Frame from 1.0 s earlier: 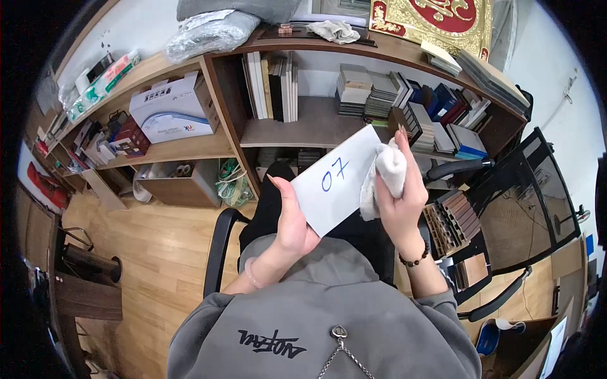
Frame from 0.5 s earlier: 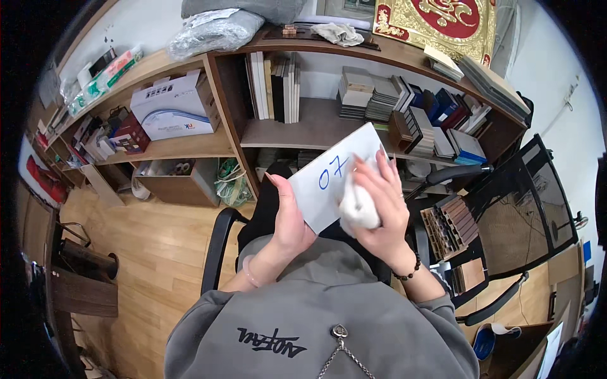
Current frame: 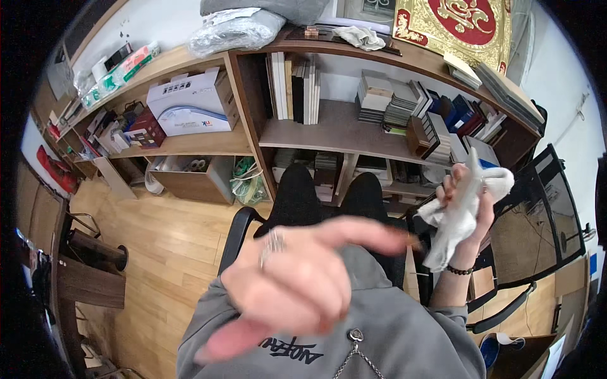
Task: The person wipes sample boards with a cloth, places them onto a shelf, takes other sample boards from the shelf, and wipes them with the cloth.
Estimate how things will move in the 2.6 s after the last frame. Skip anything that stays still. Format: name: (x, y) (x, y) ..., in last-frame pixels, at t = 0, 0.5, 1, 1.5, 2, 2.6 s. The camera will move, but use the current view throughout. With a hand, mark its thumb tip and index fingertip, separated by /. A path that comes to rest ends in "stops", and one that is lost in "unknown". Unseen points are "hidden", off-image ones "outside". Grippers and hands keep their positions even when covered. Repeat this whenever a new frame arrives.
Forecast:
white sample board marked 07: (462, 204) (491, 222) (472, 222) (474, 223) (473, 224) (386, 189)
white wiping cloth: (469, 207) (443, 218) (435, 218) (436, 218) (437, 219) (426, 203)
left hand: (208, 342)/(303, 317) outside outside unknown
right hand: (471, 186)/(461, 171) (491, 184)/(475, 184) (490, 192)/(473, 175) (493, 194)/(476, 177) (493, 194)/(475, 176) (429, 176)/(435, 159)

